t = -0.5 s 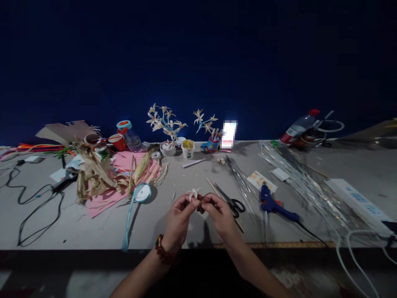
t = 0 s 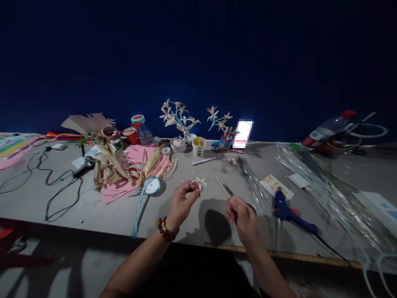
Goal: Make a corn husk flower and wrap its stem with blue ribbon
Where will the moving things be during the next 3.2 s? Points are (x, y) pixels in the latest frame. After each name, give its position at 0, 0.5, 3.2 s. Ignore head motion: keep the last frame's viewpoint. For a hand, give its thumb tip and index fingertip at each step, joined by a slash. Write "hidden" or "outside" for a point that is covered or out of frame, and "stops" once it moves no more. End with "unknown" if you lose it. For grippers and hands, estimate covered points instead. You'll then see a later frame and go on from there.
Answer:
left hand: (202, 189)/(200, 192) (206, 194)/(208, 196) (211, 201)/(212, 200)
right hand: (230, 200)/(232, 214) (199, 213)/(193, 211) (187, 184)/(187, 187)

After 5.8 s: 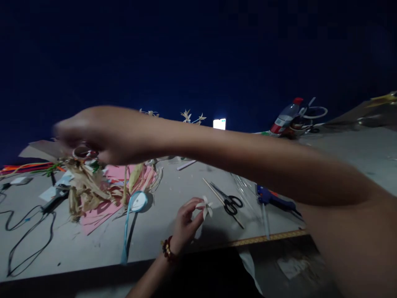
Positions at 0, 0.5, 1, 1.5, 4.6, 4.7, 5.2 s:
small corn husk flower: (205, 207) (190, 195) (190, 196) (179, 206) (210, 230) (209, 234) (170, 217)
light blue ribbon: (127, 234) (127, 234) (127, 234) (127, 234) hidden (237, 247) (221, 229)
left hand: (205, 210)/(208, 212) (193, 202)/(194, 201) (192, 204)/(194, 207) (179, 211)/(182, 211) (213, 241)/(213, 239) (212, 244)/(212, 244) (174, 224)/(173, 219)
right hand: (107, 151)/(111, 152) (204, 190)/(201, 189) (194, 208)/(197, 215) (188, 215)/(186, 217) unknown

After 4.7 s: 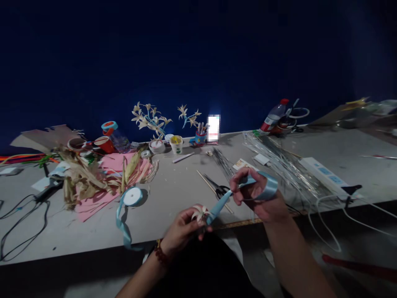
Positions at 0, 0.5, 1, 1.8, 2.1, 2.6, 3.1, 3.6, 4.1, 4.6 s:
small corn husk flower: (200, 213) (166, 201) (175, 184) (183, 181) (184, 180) (179, 175) (180, 173) (179, 175) (183, 173) (184, 175)
light blue ribbon: (221, 204) (211, 199) (187, 208) (209, 203) (212, 203) (187, 196) stops
blue hot glue gun: (255, 183) (255, 183) (255, 183) (255, 183) (255, 183) (253, 185) (257, 175) (265, 165) (238, 184) (215, 187)
left hand: (203, 220)/(203, 221) (169, 207)/(168, 203) (179, 188)/(179, 191) (187, 185)/(186, 187) (188, 185)/(187, 188) (183, 180)/(183, 182) (183, 178)/(182, 181) (183, 179)/(182, 182) (187, 178)/(185, 181) (188, 180)/(187, 183)
right hand: (250, 169)/(239, 178) (241, 173)/(237, 171) (201, 193)/(198, 193) (213, 201)/(207, 202) (221, 203)/(214, 203) (262, 190)/(255, 181) (260, 182)/(255, 174) (263, 168)/(259, 171) (235, 189)/(232, 185) (211, 193)/(211, 193)

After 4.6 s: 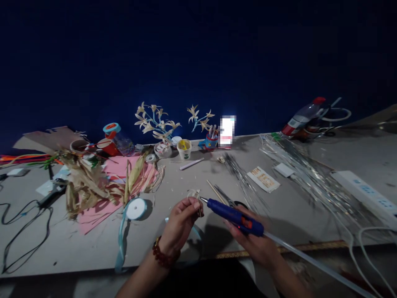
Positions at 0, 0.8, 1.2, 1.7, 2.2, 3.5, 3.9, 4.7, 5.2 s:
small corn husk flower: (195, 195) (196, 196) (196, 196) (196, 196) (197, 197) (198, 198) (197, 197) (174, 185) (166, 185)
light blue ribbon: (198, 235) (198, 235) (198, 235) (198, 235) (198, 235) (198, 235) (198, 235) (198, 235) (191, 258)
blue hot glue gun: (235, 218) (235, 220) (235, 220) (236, 221) (237, 221) (237, 223) (239, 222) (277, 199) (276, 202)
left hand: (200, 203)/(198, 206) (201, 204)/(200, 208) (200, 204)/(198, 207) (199, 205)/(198, 208) (201, 207)/(201, 211) (202, 206)/(201, 211) (201, 206)/(200, 214) (179, 192)/(178, 197) (171, 192)/(169, 196)
right hand: (229, 223)/(228, 221) (227, 225)/(229, 226) (228, 225)/(230, 228) (229, 225)/(233, 228) (231, 224)/(233, 229) (232, 230)/(230, 221) (235, 227)/(232, 211) (282, 206)/(278, 198) (181, 229)/(175, 221)

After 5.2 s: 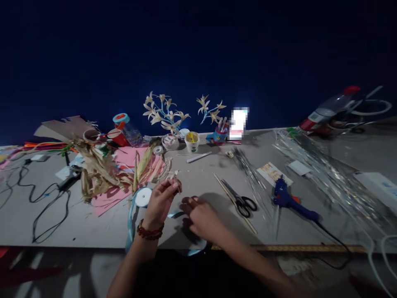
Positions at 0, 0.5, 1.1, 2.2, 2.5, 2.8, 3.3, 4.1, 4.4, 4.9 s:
small corn husk flower: (173, 176) (171, 182) (197, 188) (200, 189) (201, 190) (201, 191) (202, 192) (206, 194) stops
light blue ribbon: (197, 248) (204, 222) (210, 228) (218, 234) (220, 233) (217, 232) (224, 236) (220, 238) (213, 244) (210, 238)
left hand: (178, 183)/(176, 187) (176, 190)/(174, 193) (202, 198)/(200, 197) (205, 200)/(203, 200) (205, 202)/(203, 202) (206, 202)/(203, 202) (206, 204)/(204, 204) (210, 206)/(208, 206) stops
right hand: (186, 219)/(181, 211) (202, 193)/(204, 195) (220, 203)/(212, 199) (216, 210)/(218, 199) (213, 207)/(215, 200) (211, 208)/(214, 207) (209, 202)/(215, 200) stops

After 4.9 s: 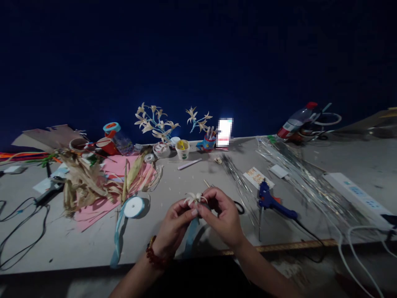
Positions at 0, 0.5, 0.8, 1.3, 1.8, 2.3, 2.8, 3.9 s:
light blue ribbon: (192, 232) (193, 232) (192, 233) (188, 238) (188, 241) (189, 239) (189, 220) (181, 247)
left hand: (198, 210)/(196, 208) (198, 208)/(197, 207) (199, 211)/(198, 213) (199, 210)/(195, 211) (199, 208)/(201, 212) (197, 207)/(202, 208) (200, 208)/(204, 205) (200, 209)/(197, 207)
right hand: (197, 204)/(203, 204) (200, 206)/(204, 204) (200, 207)/(204, 205) (202, 208)/(204, 200) (205, 204)/(208, 209) (205, 203)/(204, 209) (207, 200)/(211, 208) (205, 204)/(207, 195)

